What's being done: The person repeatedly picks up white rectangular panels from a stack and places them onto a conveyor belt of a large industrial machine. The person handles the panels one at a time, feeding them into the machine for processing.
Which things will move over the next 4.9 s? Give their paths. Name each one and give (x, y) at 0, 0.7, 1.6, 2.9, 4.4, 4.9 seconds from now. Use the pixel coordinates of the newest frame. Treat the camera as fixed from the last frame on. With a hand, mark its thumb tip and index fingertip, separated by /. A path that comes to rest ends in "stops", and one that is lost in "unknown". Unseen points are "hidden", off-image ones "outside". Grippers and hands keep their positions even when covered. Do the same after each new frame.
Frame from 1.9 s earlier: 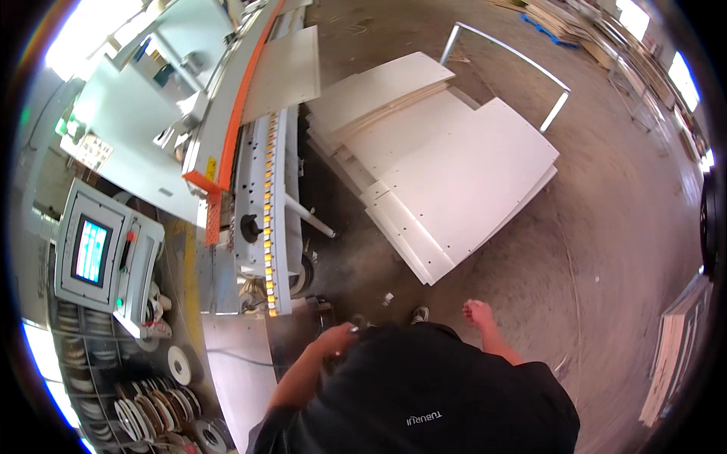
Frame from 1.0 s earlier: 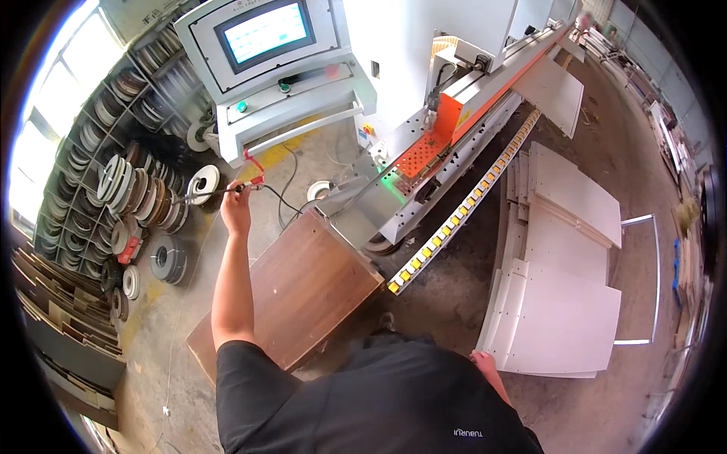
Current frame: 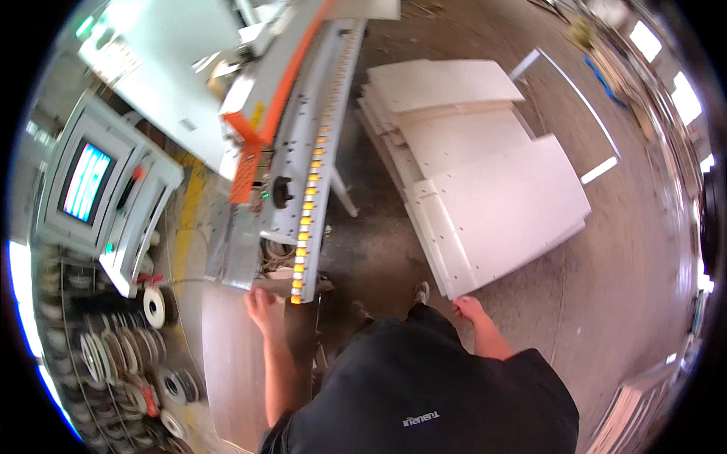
large white panel with drilled holes: (511, 210) (508, 210) (504, 223) (405, 289) (297, 315) (301, 285)
left hand: (261, 291)/(258, 286) (368, 351)/(363, 348) (369, 349)/(366, 347) (297, 368)/(309, 371) (333, 441)/(341, 436) (331, 420)/(343, 416)
right hand: (454, 300)/(454, 308) (469, 280)/(477, 294) (475, 301)/(462, 308) (481, 309)/(469, 300) (371, 291)/(376, 296) (374, 252)/(377, 255)

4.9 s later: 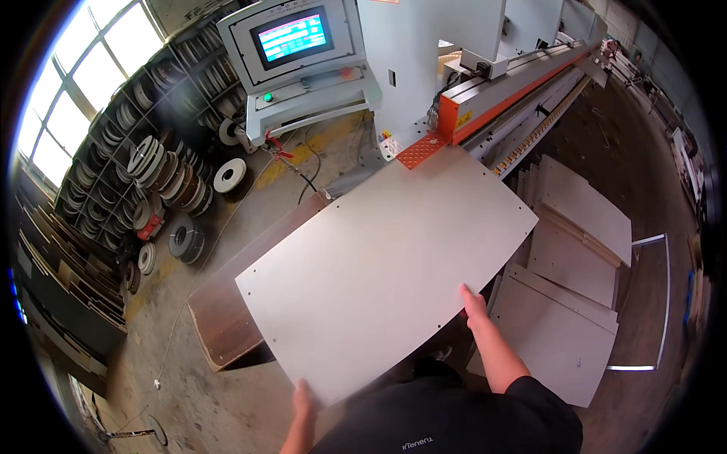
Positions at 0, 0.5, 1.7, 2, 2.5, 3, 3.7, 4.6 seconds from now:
large white panel with drilled holes: (386, 263) (407, 260) (583, 124) stops
white grooved panel with sticker: (553, 335) (553, 335) (553, 335) (553, 335) (551, 328) (542, 334) (517, 332) (429, 304)
left hand: (301, 378)/(312, 383) (337, 354)/(349, 365) (431, 362)/(424, 363) (462, 351)/(455, 354) (489, 318)/(477, 321) (462, 315)/(448, 319) (418, 293)/(413, 303) (292, 338)/(301, 340)
right hand: (463, 285)/(460, 290) (482, 285)/(473, 289) (465, 398)/(452, 408) (456, 422)/(442, 428) (447, 434)/(438, 438) (450, 428)/(442, 431) (511, 398)/(506, 390) (506, 344)/(495, 329)

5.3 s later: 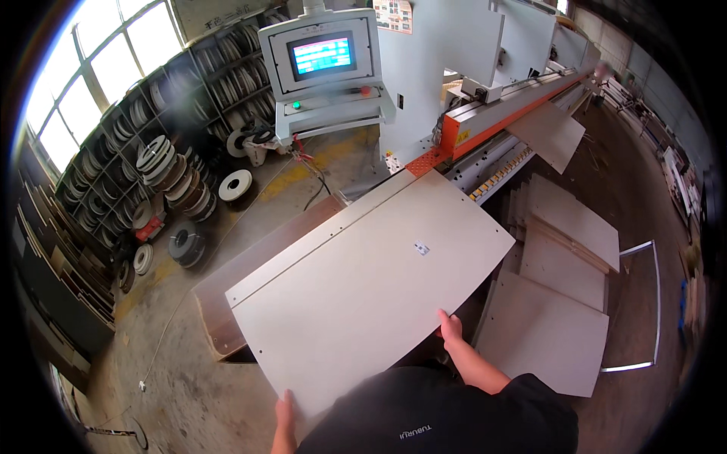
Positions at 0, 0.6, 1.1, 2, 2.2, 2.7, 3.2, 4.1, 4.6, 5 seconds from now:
white grooved panel with sticker: (369, 284) (379, 268) (393, 253) (435, 231) (437, 228) (482, 210) (548, 137) stops
large white panel with two end holes: (545, 335) (545, 335) (545, 335) (545, 335) (545, 335) (545, 335) (545, 335) (581, 287) (584, 296) (601, 287)
left hand: (288, 390)/(293, 393) (284, 382)/(288, 384) (297, 374)/(304, 379) (370, 330)/(374, 336) (380, 321)/(382, 329) (420, 312)/(418, 322) (445, 348)/(439, 351) (475, 334)/(472, 334) (444, 317)/(441, 318) (428, 295)/(430, 301)
right hand: (440, 310)/(439, 317) (438, 304)/(438, 314) (452, 292)/(451, 302) (465, 349)/(464, 355) (476, 380)/(472, 386) (470, 370)/(467, 380) (473, 392)/(470, 398) (442, 434)/(436, 435) (473, 404)/(467, 406) (510, 396)/(504, 387)

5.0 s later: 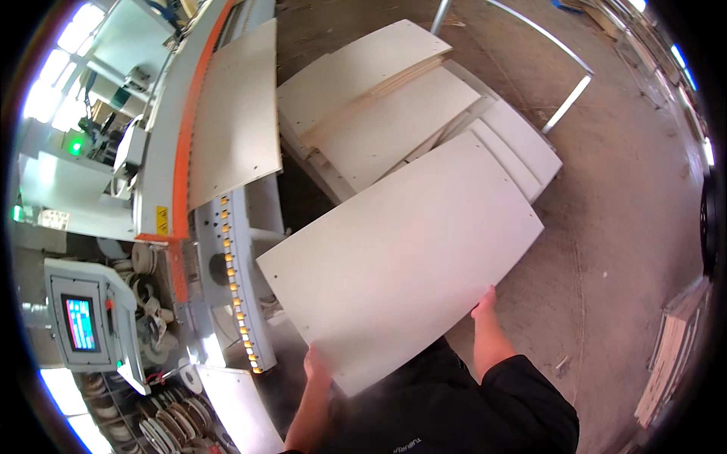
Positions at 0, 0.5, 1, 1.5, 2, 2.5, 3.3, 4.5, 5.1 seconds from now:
large white panel with two end holes: (403, 261) (373, 276) (319, 306) (283, 360) (278, 373) (276, 364) (277, 313) (245, 221) (245, 221)
left hand: (314, 343)/(323, 339) (279, 362)/(295, 363) (302, 418)/(313, 414) outside/(352, 452) outside outside (331, 430)/(341, 424) (376, 410)/(376, 405) (361, 403)/(357, 395)
right hand: (493, 282)/(479, 279) (473, 285)/(460, 278) (423, 289)/(401, 283) (343, 337)/(343, 338) (328, 359)/(338, 358) (328, 352)/(338, 351) (313, 300)/(327, 298) (424, 325)/(428, 328) (456, 289)/(458, 298)

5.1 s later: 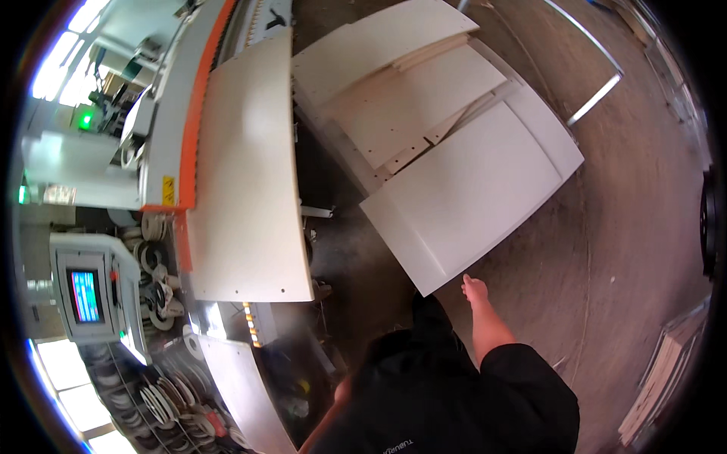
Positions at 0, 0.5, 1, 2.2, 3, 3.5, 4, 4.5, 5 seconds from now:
plain thin white panel: (471, 191) (472, 183) (477, 186) (496, 129) stops
narrow white panel with drilled holes: (384, 48) (384, 48) (384, 48) (384, 48) (384, 48) (384, 48) (384, 48) (384, 48) (358, 45)
left hand: (358, 383)/(355, 375) (350, 389)/(346, 382) (341, 379)/(343, 377) (248, 283)/(253, 283) (255, 281)/(257, 280) (254, 281)/(258, 282) (256, 284)/(259, 285) (289, 291)/(291, 292) (335, 302)/(339, 303)
right hand: (463, 275)/(464, 284) (460, 248)/(474, 266) (467, 267)/(466, 278) (434, 297)/(435, 298) (447, 272)/(452, 274) (437, 275)/(442, 274) (420, 250)/(426, 254) (373, 143)/(376, 151) (350, 98)/(348, 111)

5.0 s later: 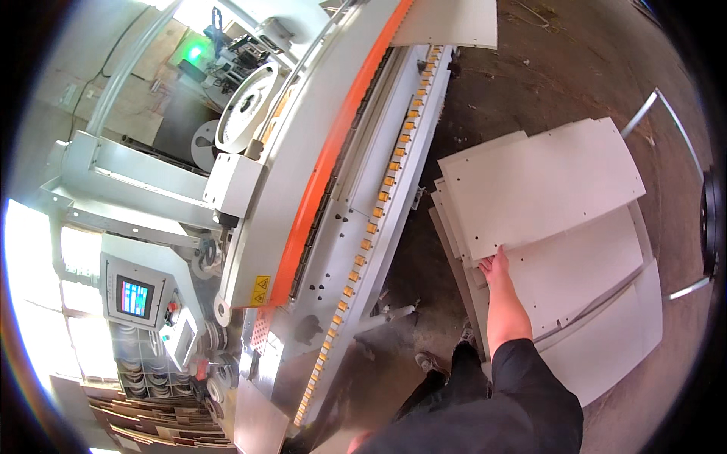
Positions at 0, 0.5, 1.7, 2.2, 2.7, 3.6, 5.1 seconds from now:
narrow white panel with drilled holes: (543, 184) (547, 223) (434, 318) (361, 366) (307, 402) (295, 394) (320, 319)
left hand: (378, 433)/(380, 430) (387, 403)/(388, 398) (336, 386)/(349, 388) (314, 429)/(322, 427) outside (307, 451)/(314, 447) (348, 417)/(353, 417)
right hand: (502, 244)/(491, 249) (530, 305)/(518, 308) (540, 304)/(532, 307) (455, 358)/(450, 357) (361, 404)/(368, 410) (330, 394)/(339, 402) (463, 423)/(466, 425)

